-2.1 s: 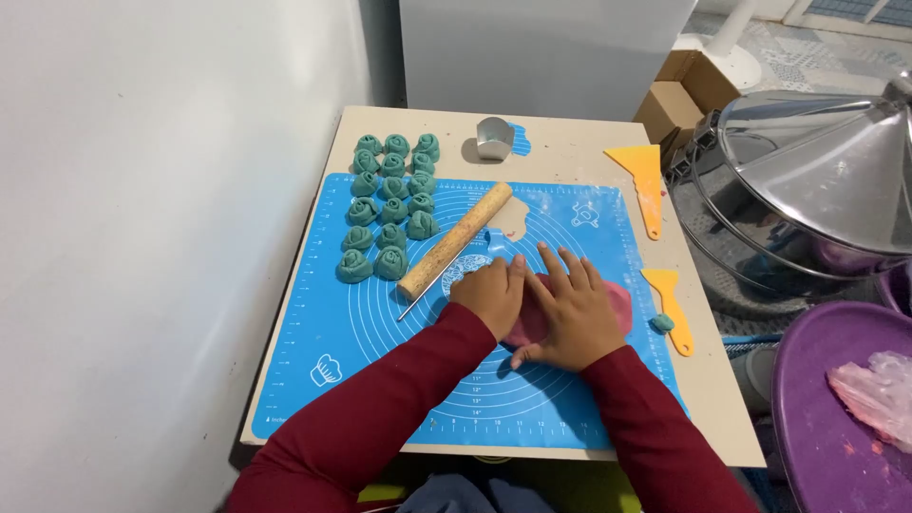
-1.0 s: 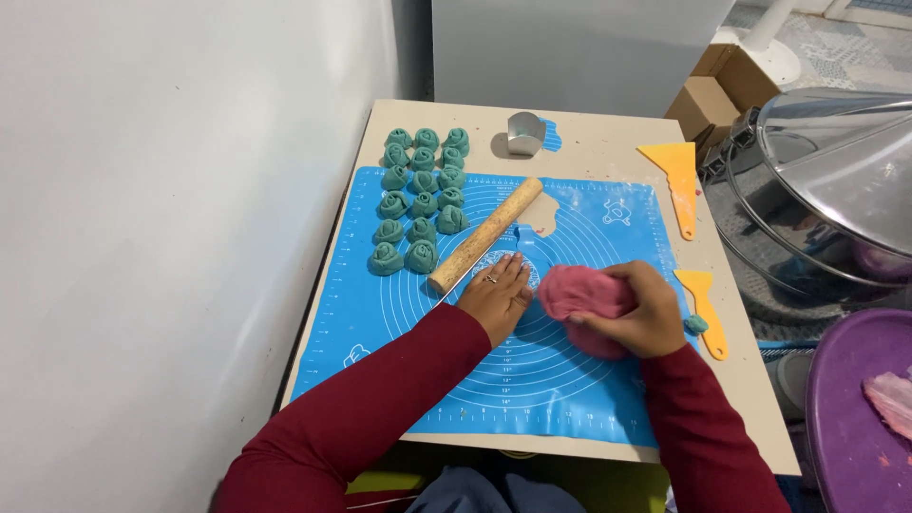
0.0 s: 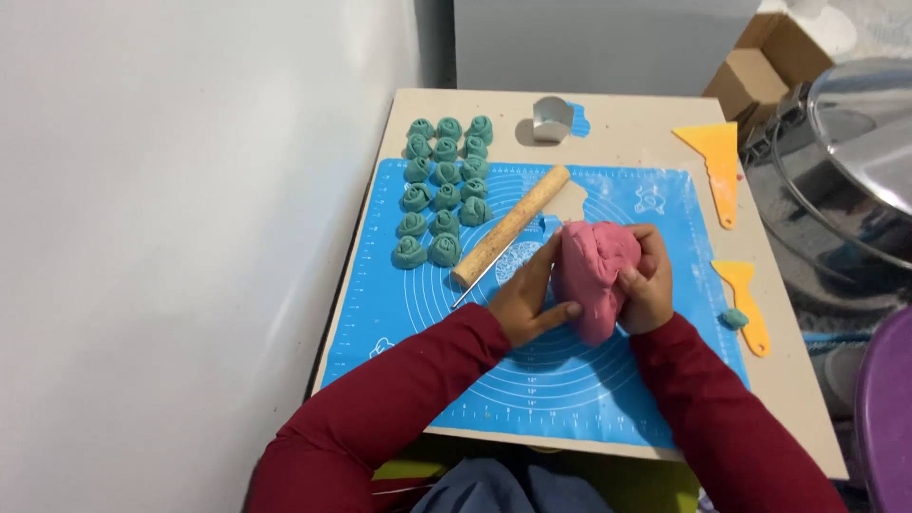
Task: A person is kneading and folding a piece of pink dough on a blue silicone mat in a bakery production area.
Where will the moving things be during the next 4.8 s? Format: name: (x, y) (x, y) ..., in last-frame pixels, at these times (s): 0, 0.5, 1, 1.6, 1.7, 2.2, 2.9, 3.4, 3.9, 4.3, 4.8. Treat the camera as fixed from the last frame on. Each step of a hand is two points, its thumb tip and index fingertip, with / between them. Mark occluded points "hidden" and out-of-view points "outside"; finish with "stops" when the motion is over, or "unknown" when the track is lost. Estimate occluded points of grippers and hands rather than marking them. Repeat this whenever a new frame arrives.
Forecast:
pink dough: (596, 276) (606, 292) (613, 310) (610, 308) (610, 307) (595, 304) (588, 300) (593, 296) (593, 306) stops
left hand: (583, 315)/(562, 228) (611, 267)/(625, 230) (684, 269)/(626, 232) (628, 255)/(610, 255) (619, 254)/(608, 252) (579, 262)/(587, 225) (635, 357)/(616, 270) (630, 365)/(617, 283) (594, 263)/(566, 242) (578, 251)/(557, 273) (577, 248)/(560, 273)
right hand: (622, 267)/(621, 239) (624, 261)/(608, 260) (631, 252)/(614, 264) (616, 254)/(602, 261) (615, 253)/(600, 258) (616, 249)/(594, 255) (616, 244)/(588, 243) (624, 246)/(590, 240) (609, 243)/(595, 243) (583, 250)/(591, 258) (609, 242)/(616, 273)

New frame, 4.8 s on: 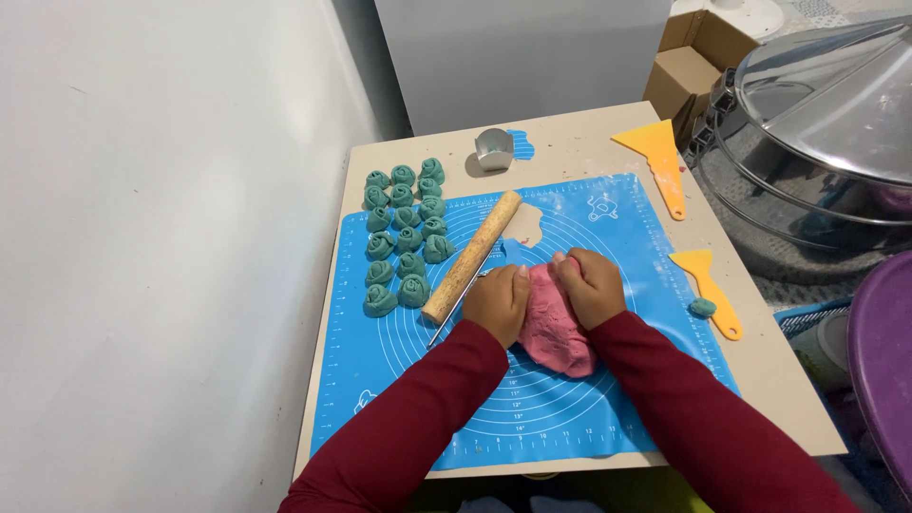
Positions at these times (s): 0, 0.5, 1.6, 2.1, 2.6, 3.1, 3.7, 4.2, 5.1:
pink dough: (553, 319) (544, 313) (561, 311) (556, 318) (548, 313) (553, 311) (541, 296) (572, 302) (556, 316)
left hand: (525, 269)/(519, 295) (493, 270)/(514, 271) (575, 309)/(540, 278) (547, 286)/(533, 285) (498, 267)/(510, 267) (503, 260)/(517, 268) (472, 256)/(487, 242) (469, 253)/(499, 248) (544, 301)/(532, 246)
right hand: (558, 256)/(573, 284) (515, 331)/(523, 259) (597, 232)/(567, 248) (541, 265)/(534, 251) (553, 260)/(567, 276) (590, 252)/(588, 267) (479, 338)/(495, 248) (546, 296)/(569, 254) (577, 272)/(564, 265)

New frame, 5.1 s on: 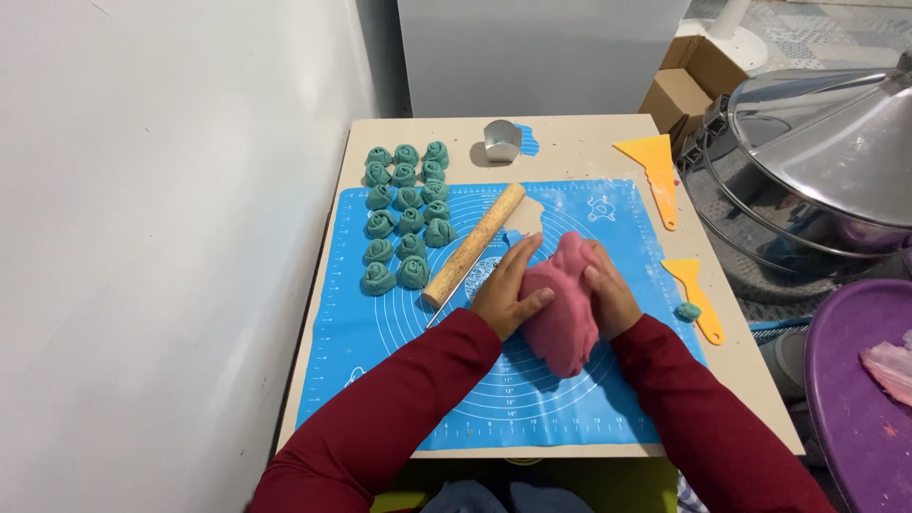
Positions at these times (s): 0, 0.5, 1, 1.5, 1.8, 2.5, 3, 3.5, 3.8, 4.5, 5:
pink dough: (561, 306) (570, 320) (561, 331) (558, 323) (566, 346) (561, 335) (550, 328) (551, 334) stops
left hand: (554, 291)/(543, 237) (567, 306)/(555, 258) (553, 307)/(542, 261) (520, 265)/(546, 246) (639, 284)/(627, 256) (571, 326)/(582, 275) (547, 357)/(558, 302) (504, 291)/(547, 257) (524, 310)/(561, 280) (579, 315)/(579, 287) (572, 308)/(561, 294)
right hand: (586, 266)/(572, 259) (589, 266)/(564, 229) (537, 344)/(539, 259) (545, 376)/(581, 271) (557, 348)/(554, 303) (557, 393)/(559, 317) (581, 395)/(552, 323) (608, 332)/(597, 314) (604, 329)/(595, 308) (525, 375)/(578, 298) (532, 371)/(579, 299)

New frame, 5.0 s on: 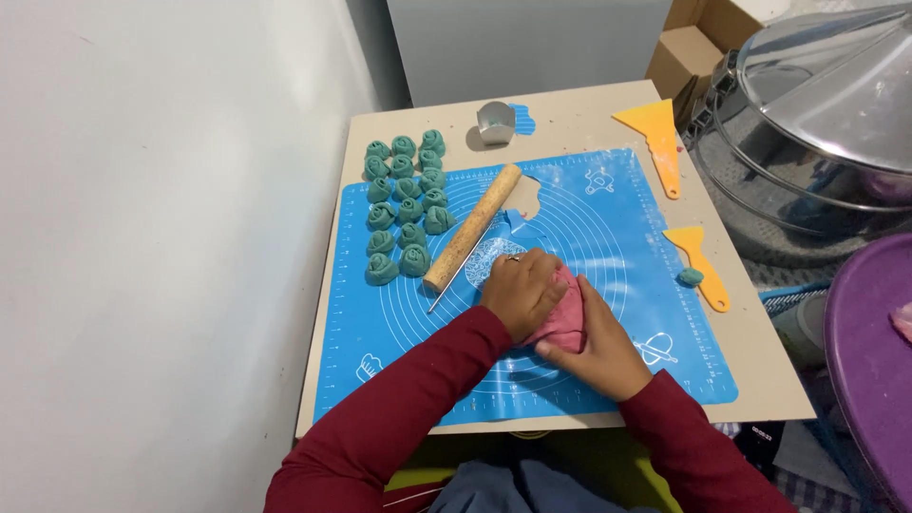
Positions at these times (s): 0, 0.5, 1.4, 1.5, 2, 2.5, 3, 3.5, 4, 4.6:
pink dough: (556, 311) (535, 308) (580, 323) (589, 320) (536, 267) (559, 288) (541, 295) (560, 296) (547, 297) (545, 307)
left hand: (567, 284)/(558, 271) (510, 262)/(524, 241) (504, 261)/(531, 261) (504, 265)/(529, 262) (540, 313)/(519, 240) (547, 319)/(544, 258) (530, 312)/(534, 265) (526, 312)/(537, 268) (527, 320)/(536, 248) (562, 231)/(556, 235)
right hand: (529, 348)/(576, 274) (505, 329)/(526, 246) (579, 330)/(602, 299) (593, 341)/(615, 300) (541, 292)/(567, 261) (604, 230)/(584, 194) (508, 305)/(520, 260) (605, 222)/(610, 203) (568, 252)/(550, 236) (547, 272)/(544, 262)

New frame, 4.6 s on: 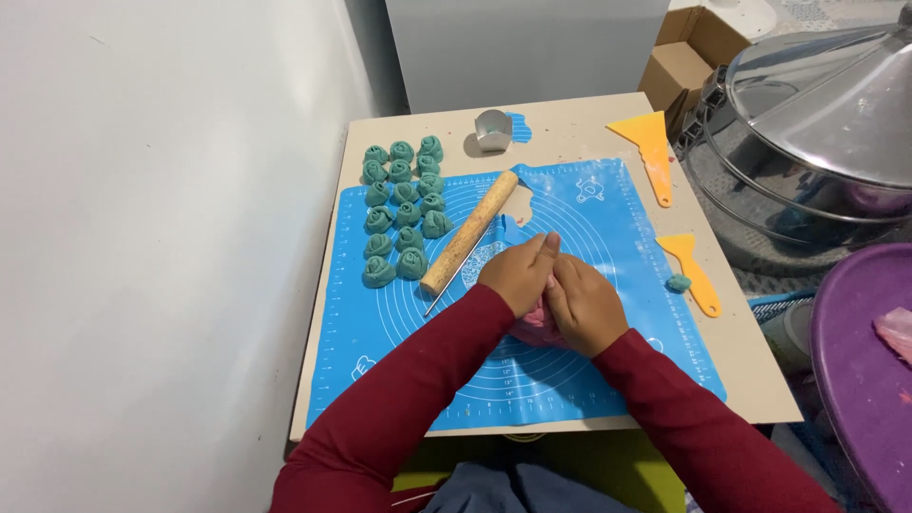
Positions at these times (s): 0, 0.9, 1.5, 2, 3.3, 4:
left hand: (556, 236)/(550, 241) (544, 280)/(543, 273) (543, 278)/(541, 249) (605, 312)/(576, 264) (553, 280)/(532, 291) (546, 268)/(531, 291)
right hand: (541, 276)/(537, 267) (566, 268)/(540, 269) (616, 257)/(558, 249) (642, 246)/(580, 256) (554, 279)/(542, 267) (575, 264)/(580, 297)

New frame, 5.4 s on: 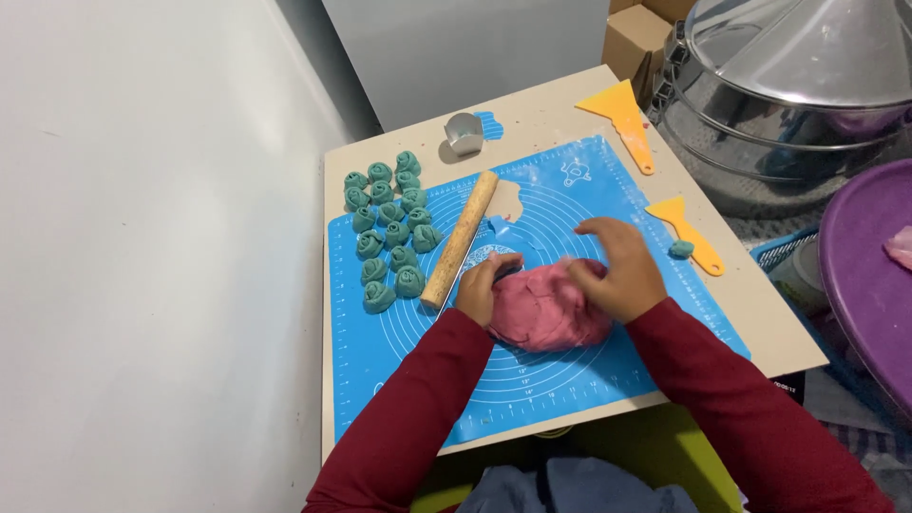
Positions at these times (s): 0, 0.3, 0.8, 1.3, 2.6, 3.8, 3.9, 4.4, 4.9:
pink dough: (549, 305) (552, 300) (555, 301) (600, 299) (544, 289) (549, 301) (555, 302) (555, 308) (558, 312)
left hand: (491, 254)/(522, 257) (464, 248)/(506, 243) (468, 249)/(506, 244) (479, 250)/(511, 248) (569, 340)/(539, 238) (568, 340)/(543, 248) (562, 339)/(540, 249) (555, 247)/(545, 221) (555, 254)/(554, 246)
right hand: (576, 266)/(576, 232) (492, 352)/(490, 273) (505, 339)/(499, 289) (578, 320)/(599, 265) (566, 274)/(539, 227) (499, 285)/(480, 231) (587, 219)/(517, 194) (560, 258)/(552, 227) (544, 256)/(534, 249)

